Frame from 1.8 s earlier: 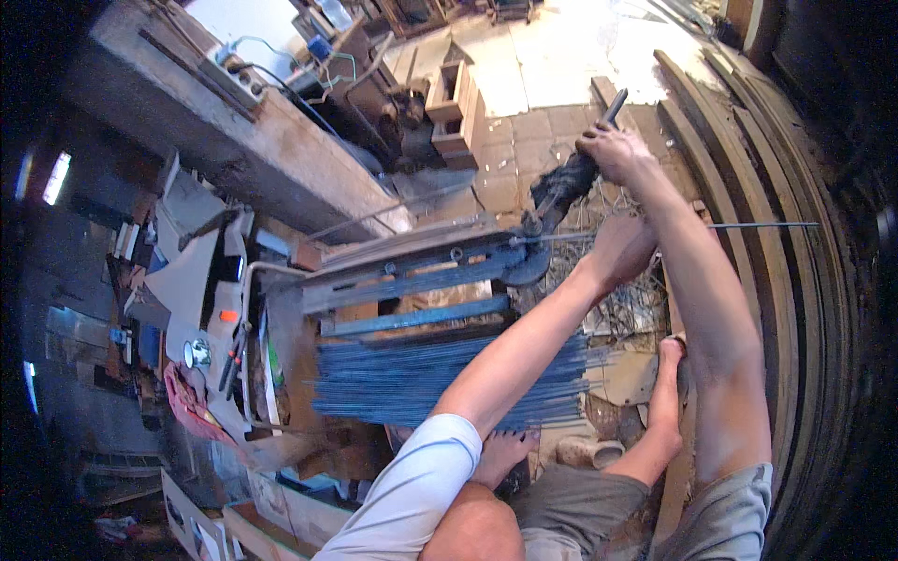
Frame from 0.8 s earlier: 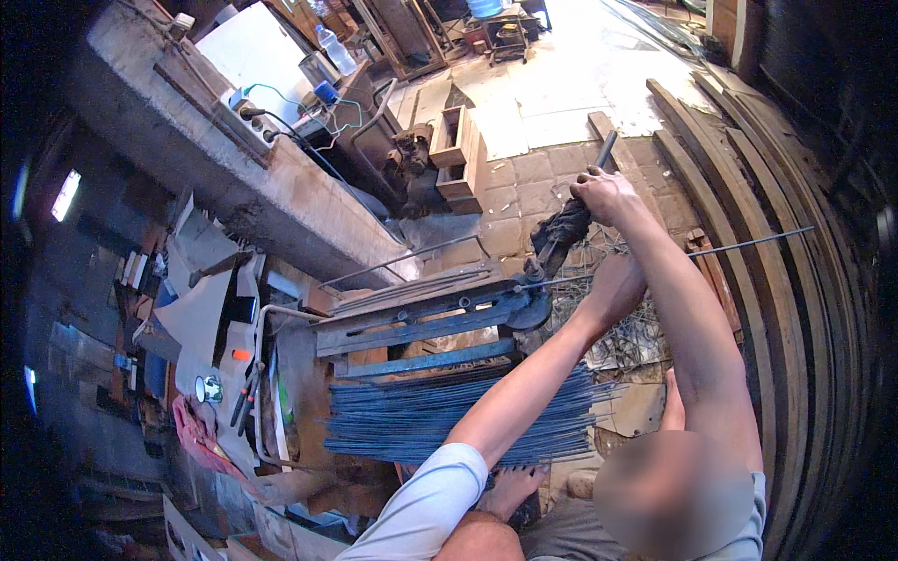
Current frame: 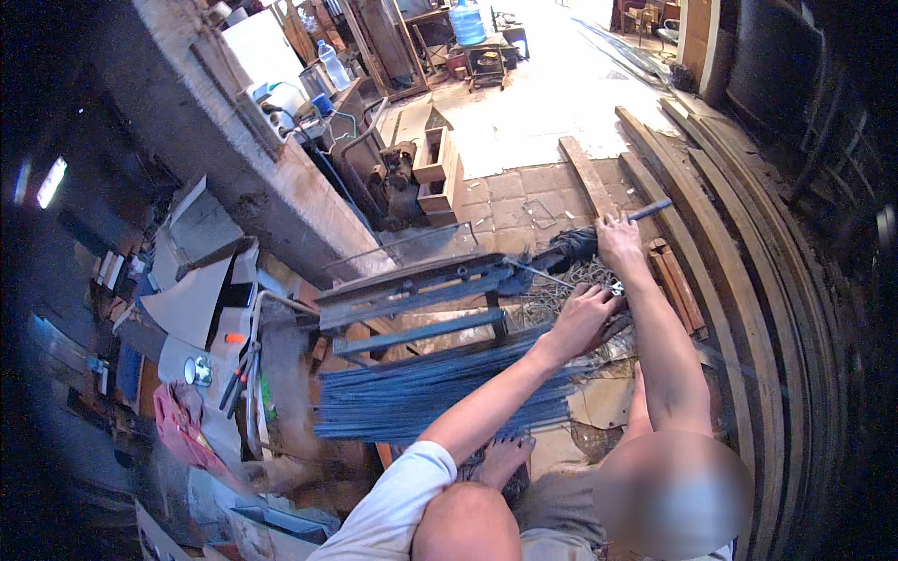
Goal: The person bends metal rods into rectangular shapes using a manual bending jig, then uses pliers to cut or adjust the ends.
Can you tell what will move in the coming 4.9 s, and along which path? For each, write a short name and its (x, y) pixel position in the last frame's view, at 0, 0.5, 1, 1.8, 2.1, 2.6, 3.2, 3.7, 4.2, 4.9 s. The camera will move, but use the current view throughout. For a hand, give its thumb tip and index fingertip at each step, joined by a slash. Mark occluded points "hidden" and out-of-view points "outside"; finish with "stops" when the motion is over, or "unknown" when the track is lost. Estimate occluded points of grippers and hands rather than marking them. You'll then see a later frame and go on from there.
thin steel rod: (624, 304) (485, 436) (602, 405) (573, 252) (551, 246) (552, 251) (567, 246) (590, 288) (555, 359) (534, 322)
cloth-wrapped bending jig lever: (586, 241) (594, 321) (478, 197) (478, 197) (478, 197) (478, 197) (538, 210) (584, 238) (606, 304) (559, 239)
left hand: (616, 323)/(614, 303) (461, 359)/(460, 337) (570, 426)/(567, 406) (470, 282)/(464, 264) (465, 288)/(458, 275) (466, 292)/(461, 287) (468, 292)/(462, 288) (467, 295)/(452, 283) (476, 291)/(463, 275) (468, 294)/(458, 279)
right hand: (603, 235)/(599, 225) (608, 325)/(614, 311) (574, 342)/(579, 336) (596, 257)/(589, 249) (584, 246)/(578, 238) (585, 249)/(585, 247) (564, 207)/(549, 196) (598, 239)/(593, 224) (622, 306)/(627, 287) (570, 249)/(577, 228)

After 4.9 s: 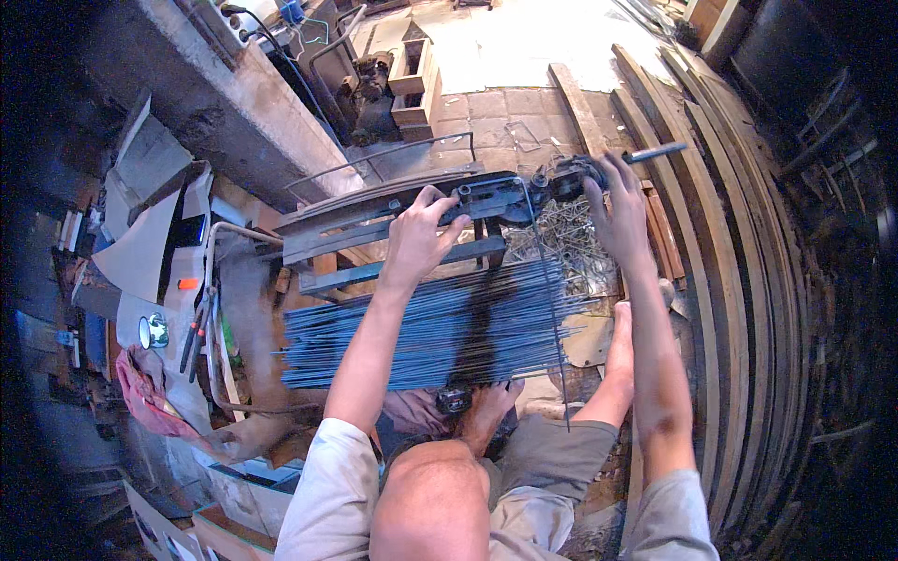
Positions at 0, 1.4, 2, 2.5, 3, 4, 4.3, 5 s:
thin steel rod: (543, 259) (581, 318) (583, 322) (575, 316) (572, 320) (555, 319) (563, 309) (575, 298)
cloth-wrapped bending jig lever: (593, 170) (574, 143) (574, 143) (544, 132) (608, 201) (623, 242) (524, 121) (524, 121)
left hand: (466, 221)/(453, 202) (512, 230)/(505, 186) (536, 231)/(533, 186) (536, 235)/(519, 182) (532, 235)/(515, 182) (532, 236)/(517, 190) (533, 235)/(518, 189) (461, 207)/(440, 190)
right hand: (591, 182)/(600, 159) (567, 304)/(563, 271) (576, 296)/(571, 271) (561, 138)/(535, 118) (597, 225)/(613, 195) (589, 254)/(624, 219) (547, 314)/(540, 313) (569, 299)/(559, 316)

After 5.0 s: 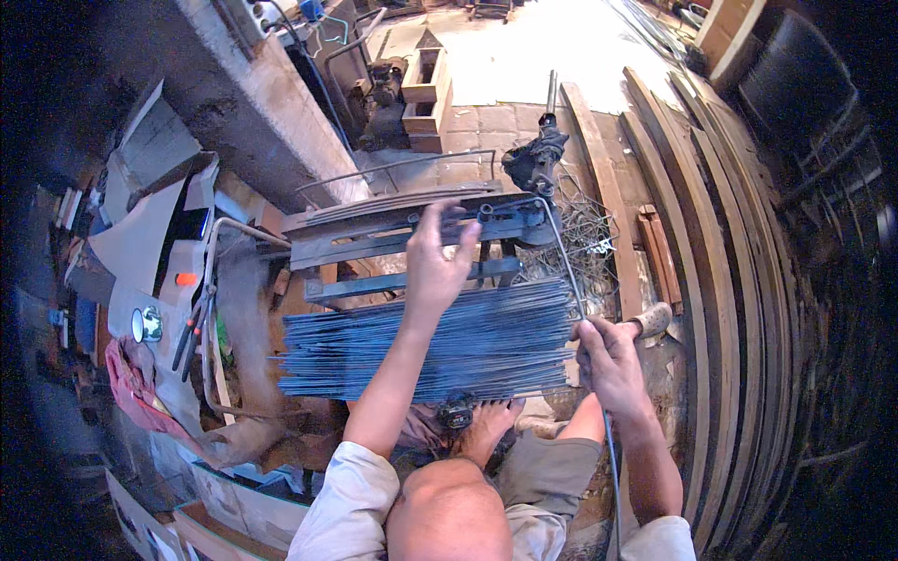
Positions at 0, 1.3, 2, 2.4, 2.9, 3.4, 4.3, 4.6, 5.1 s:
thin steel rod: (585, 323) (514, 199) (519, 207) (519, 209) (519, 211) (509, 209) (530, 203) stops
cloth-wrapped bending jig lever: (547, 140) (547, 140) (547, 140) (547, 140) (565, 155) (561, 162) (629, 279) (554, 147) (554, 147)
left hand: (477, 226)/(456, 206) (421, 254)/(418, 231) (416, 262)/(413, 246) (413, 260)/(409, 249) (412, 262)/(407, 250) (398, 256)/(390, 243) (409, 238)/(401, 225) (402, 243)/(395, 228) (418, 250)/(411, 229)
right hand: (579, 323)/(569, 339) (560, 203)/(562, 191) (559, 205)/(569, 198) (585, 175)/(577, 155) (585, 159)/(570, 139) (571, 160)/(565, 147) (634, 275)/(637, 262) (594, 300)/(618, 281) (564, 302)/(557, 292)

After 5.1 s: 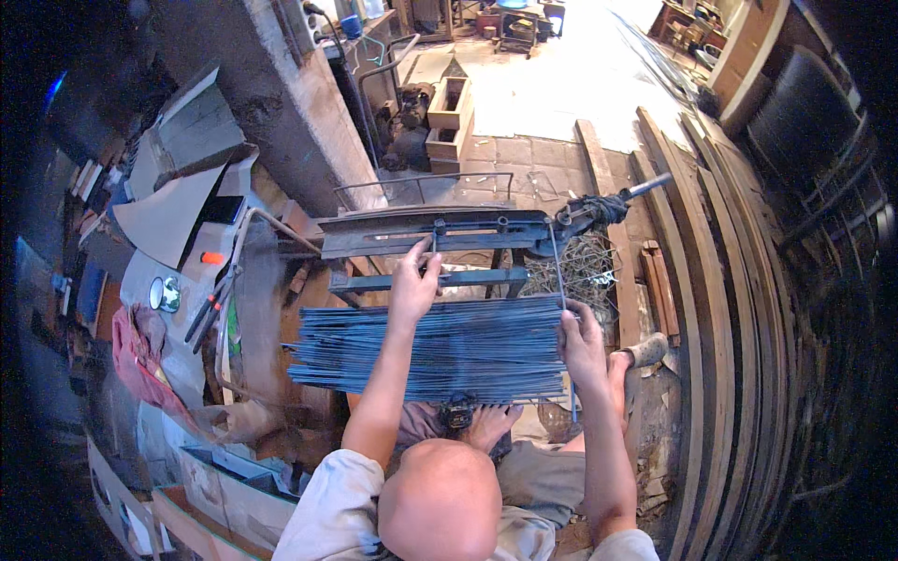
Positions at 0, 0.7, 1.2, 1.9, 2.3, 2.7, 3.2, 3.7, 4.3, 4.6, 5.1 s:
thin steel rod: (542, 223) (535, 221) (534, 199) (484, 255) (496, 257) (496, 260) (498, 259) (494, 260) (494, 254) (492, 254) (490, 262)
cloth-wrapped bending jig lever: (603, 209) (603, 209) (603, 209) (603, 209) (603, 209) (603, 209) (565, 179) (573, 184) (572, 186) (573, 184) (605, 217)
left hand: (438, 256)/(433, 238) (440, 258)/(439, 244) (425, 203)/(430, 203) (478, 321)/(474, 290) (508, 316)/(501, 286) (511, 319)/(501, 288) (510, 326)/(499, 289) (505, 322)/(495, 289) (504, 316)/(494, 285) (501, 316)/(489, 284) (495, 314)/(485, 284)
right hand: (564, 310)/(558, 303) (580, 317)/(567, 307) (637, 200)/(603, 193) (600, 243)/(607, 244) (600, 220)/(608, 219) (592, 226)/(600, 228) (582, 183)/(564, 163) (587, 187)/(576, 170) (585, 189)/(575, 171) (584, 190)/(574, 171) (616, 218)/(615, 206)

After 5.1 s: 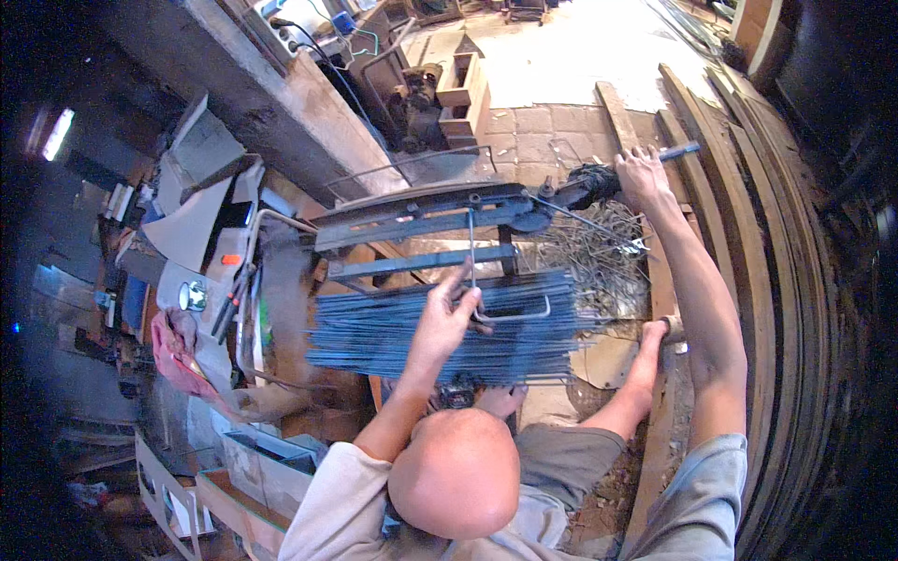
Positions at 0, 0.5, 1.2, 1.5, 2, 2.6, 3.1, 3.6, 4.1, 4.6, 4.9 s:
thin steel rod: (473, 238) (503, 254) (511, 259) (511, 261) (511, 261) (518, 257) (512, 255) (514, 260) (517, 263) (509, 212) (469, 220)
cloth-wrapped bending jig lever: (603, 180) (627, 241) (615, 256) (611, 259) (604, 259) (614, 253) (605, 263) (609, 254) (449, 134) stops
left hand: (479, 292)/(471, 261) (480, 291)/(472, 259) (482, 298)/(473, 262) (483, 299)/(473, 262) (486, 300)/(475, 262) (486, 298)/(476, 261) (487, 297)/(478, 260) (486, 298)/(476, 261) (494, 295)/(484, 265) (501, 237)/(505, 222) (377, 205)/(399, 190)
right hand: (622, 180)/(622, 166) (645, 247)/(650, 233) (631, 270)/(649, 254) (627, 273)/(648, 258) (639, 271)/(648, 258) (619, 273)/(647, 243) (608, 273)/(645, 263) (614, 275)/(648, 248) (576, 292)/(587, 284) (572, 243)/(555, 258) (575, 229)/(577, 232)

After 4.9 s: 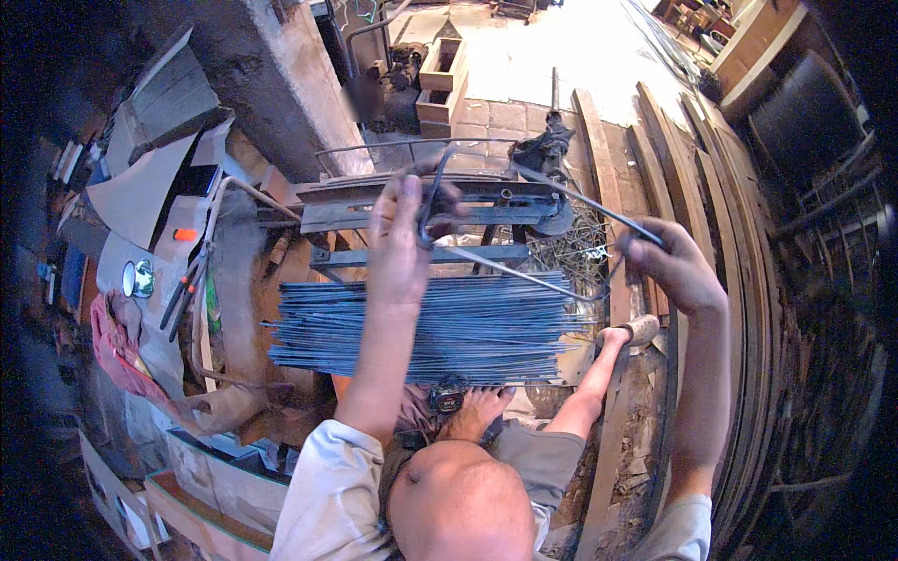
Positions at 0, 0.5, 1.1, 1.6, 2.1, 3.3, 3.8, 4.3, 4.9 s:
thin steel rod: (526, 224) (492, 205) (497, 213) (494, 224) (484, 232) (492, 215) (494, 208) (498, 203) (548, 300)
cloth-wrapped bending jig lever: (556, 135) (556, 135) (556, 135) (571, 149) (589, 157) (632, 274) (637, 240) stops
left hand: (420, 190)/(444, 176) (427, 230)/(423, 205) (433, 224)/(429, 208) (426, 228)/(424, 211) (412, 229)/(410, 218) (427, 211)/(424, 198) (424, 200)/(421, 197) (424, 175)/(421, 188) (480, 306)/(482, 276)
right hand: (627, 249)/(619, 249) (565, 193)/(562, 199) (578, 195)/(580, 196) (603, 161)/(581, 135) (591, 159)/(584, 146) (632, 302)/(659, 278) (619, 288)/(629, 276) (574, 190)/(564, 201) (621, 314)/(606, 307)

